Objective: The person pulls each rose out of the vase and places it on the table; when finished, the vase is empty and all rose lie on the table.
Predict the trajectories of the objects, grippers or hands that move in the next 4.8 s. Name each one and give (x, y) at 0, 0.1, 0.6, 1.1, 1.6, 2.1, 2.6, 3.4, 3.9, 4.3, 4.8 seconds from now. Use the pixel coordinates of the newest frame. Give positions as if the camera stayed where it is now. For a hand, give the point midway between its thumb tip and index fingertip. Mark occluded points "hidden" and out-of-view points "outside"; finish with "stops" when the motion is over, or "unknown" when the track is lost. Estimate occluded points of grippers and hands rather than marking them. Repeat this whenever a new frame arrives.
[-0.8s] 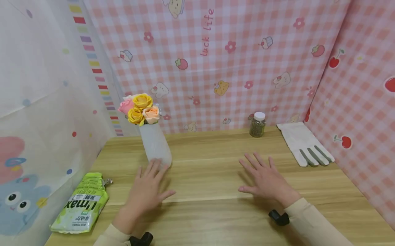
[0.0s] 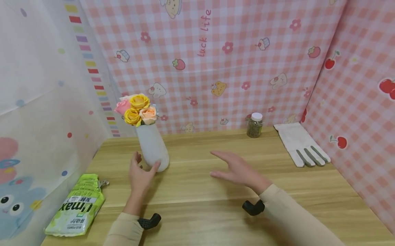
peach rose: (148, 115) (148, 115) (148, 115) (148, 115) (148, 116) (148, 115) (148, 109) (148, 105) (153, 101) (148, 103) (147, 98)
left hand: (149, 155) (151, 155) (158, 153) (157, 154) stops
right hand: (209, 160) (202, 157) (172, 141) (156, 127) (151, 123) (148, 123) (147, 120) (146, 119) (148, 117) (147, 117) (146, 114)

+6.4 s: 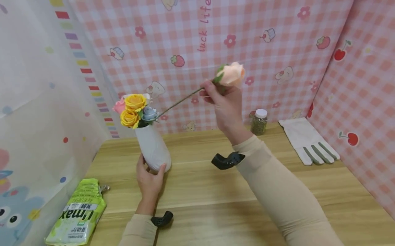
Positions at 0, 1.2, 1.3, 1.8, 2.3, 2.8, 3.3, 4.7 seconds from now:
peach rose: (231, 74) (281, 129) (279, 134) (273, 139) (274, 139) (277, 138) (275, 141) (275, 141)
right hand: (206, 84) (276, 142) (276, 145) (278, 150) stops

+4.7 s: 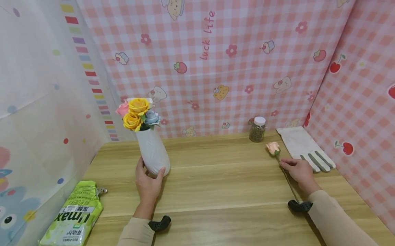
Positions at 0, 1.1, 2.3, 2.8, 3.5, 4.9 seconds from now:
yellow rose: (132, 122) (132, 122) (134, 121) (141, 120) (142, 119) (143, 115)
right hand: (276, 159) (204, 129) (138, 131) (140, 129) (142, 127) (145, 126)

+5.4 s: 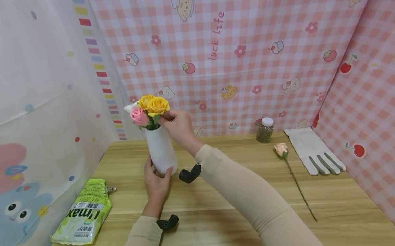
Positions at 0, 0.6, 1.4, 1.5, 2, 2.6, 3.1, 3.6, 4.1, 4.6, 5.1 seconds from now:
yellow rose: (158, 106) (177, 90) (257, 84) (267, 89) (281, 124) (270, 142) (270, 151) (267, 153) (265, 154) (265, 153) (259, 153)
right hand: (158, 119) (171, 103) (236, 93) (247, 100) (272, 135) (268, 151) (267, 160) (267, 163) (265, 164) (266, 163) (262, 162)

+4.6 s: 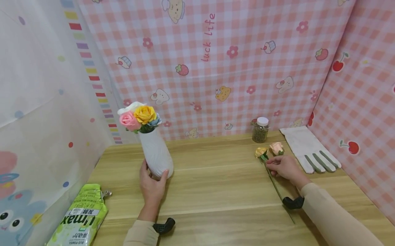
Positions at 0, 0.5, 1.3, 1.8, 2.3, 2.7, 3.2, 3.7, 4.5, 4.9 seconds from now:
yellow rose: (261, 152) (255, 152) (249, 152) (264, 150) stops
right hand: (262, 162) (258, 162) (254, 166) (264, 163) (264, 164) (265, 162) (239, 148) (176, 142) (140, 134) (137, 133)

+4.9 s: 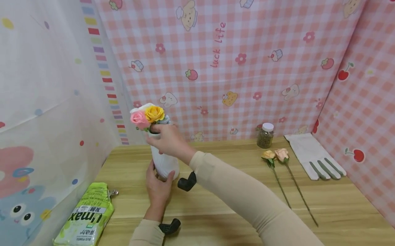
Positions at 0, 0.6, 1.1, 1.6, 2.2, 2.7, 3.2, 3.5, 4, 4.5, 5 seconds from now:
pink rose: (140, 120) (147, 120) (153, 117) (151, 114) (168, 102) (173, 104) (173, 100) (172, 103) (191, 100) (226, 94) (284, 99)
right hand: (147, 134) (153, 132) (157, 129) (157, 128) (166, 117) (167, 118) (166, 115) (168, 116) (179, 111) (207, 103) (257, 107)

